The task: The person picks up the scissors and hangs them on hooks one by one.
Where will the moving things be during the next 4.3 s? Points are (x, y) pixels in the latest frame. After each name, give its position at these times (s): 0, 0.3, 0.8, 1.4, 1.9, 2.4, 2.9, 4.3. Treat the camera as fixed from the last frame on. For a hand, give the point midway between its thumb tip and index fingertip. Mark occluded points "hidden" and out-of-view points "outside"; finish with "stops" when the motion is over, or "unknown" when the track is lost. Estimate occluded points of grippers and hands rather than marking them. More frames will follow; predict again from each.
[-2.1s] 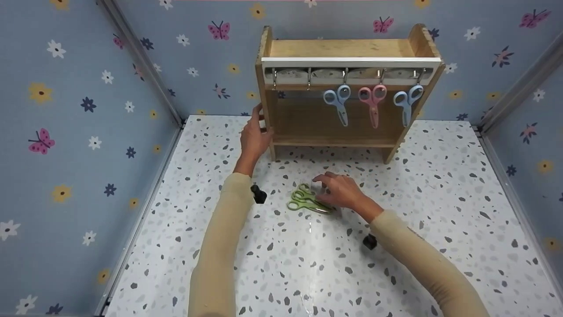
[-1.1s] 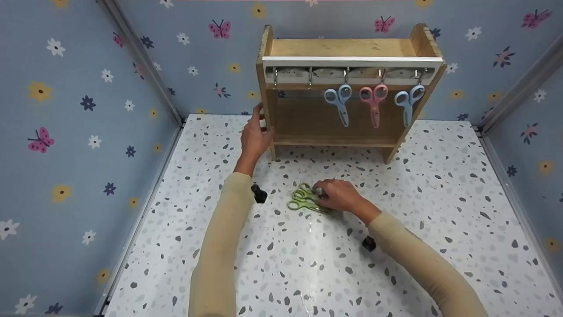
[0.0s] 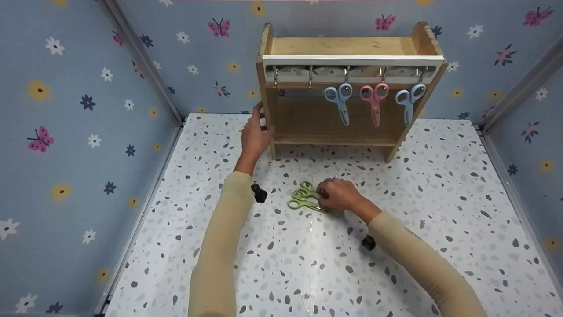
green scissors: (311, 193) (311, 193) (311, 194) (311, 194) (311, 194) (311, 193) (312, 191) (315, 169)
right hand: (314, 193) (315, 193) (315, 194) (315, 194) (315, 195) (315, 195) (316, 193) (317, 172)

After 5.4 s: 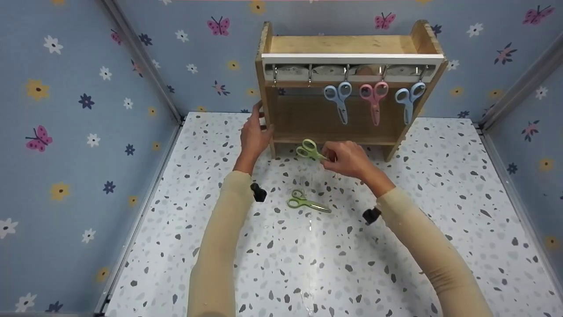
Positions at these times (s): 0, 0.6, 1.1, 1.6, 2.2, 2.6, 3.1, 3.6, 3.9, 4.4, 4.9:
green scissors: (313, 153) (312, 144) (311, 138) (311, 130) (310, 122) (309, 117) (307, 111) (308, 105) stops
right hand: (317, 157) (317, 148) (314, 143) (316, 134) (315, 127) (313, 124) (310, 119) (310, 115) stops

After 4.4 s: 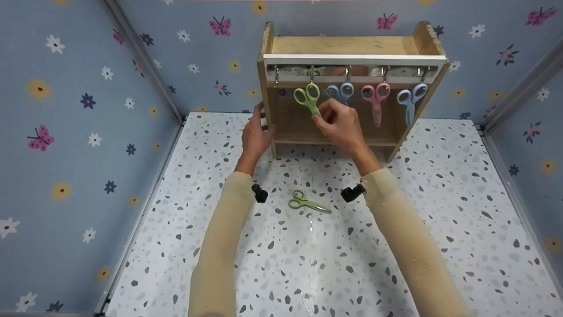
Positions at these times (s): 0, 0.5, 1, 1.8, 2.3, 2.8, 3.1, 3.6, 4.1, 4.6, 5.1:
right hand: (310, 112) (310, 113) (312, 117) (312, 123) (310, 124) (312, 125) (313, 126) (313, 130) (313, 140) (312, 150) (306, 156)

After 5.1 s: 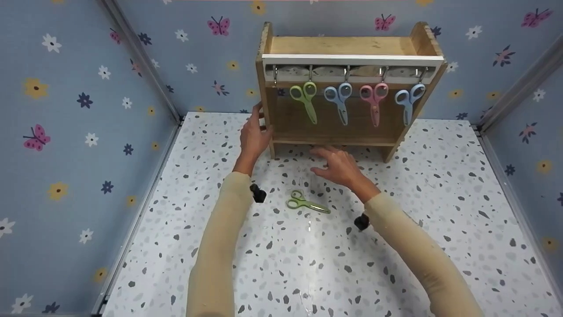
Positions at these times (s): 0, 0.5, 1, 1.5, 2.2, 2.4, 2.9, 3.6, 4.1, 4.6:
right hand: (304, 156) (302, 166) (300, 174) (301, 185) (303, 196) (304, 197) (307, 200) stops

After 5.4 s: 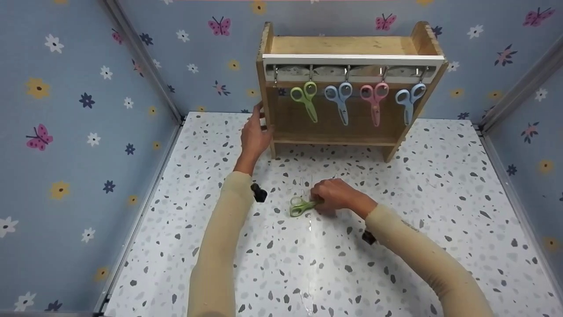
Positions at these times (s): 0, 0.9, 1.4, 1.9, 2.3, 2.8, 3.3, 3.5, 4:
green scissors: (307, 206) (307, 207) (307, 200) (308, 190) (306, 183) (304, 173) (304, 161) (302, 157) (300, 147)
right hand: (311, 200) (311, 202) (311, 195) (311, 189) (309, 182) (307, 173) (306, 162) (306, 159) (305, 150)

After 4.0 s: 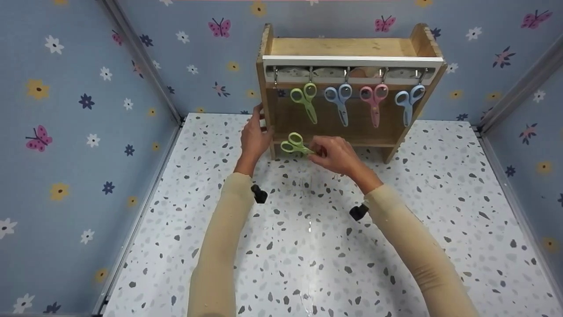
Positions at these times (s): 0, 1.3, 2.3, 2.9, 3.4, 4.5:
green scissors: (300, 148) (283, 115) (278, 105) stops
right hand: (304, 151) (288, 121) (279, 113) (282, 119) (283, 122) (295, 129)

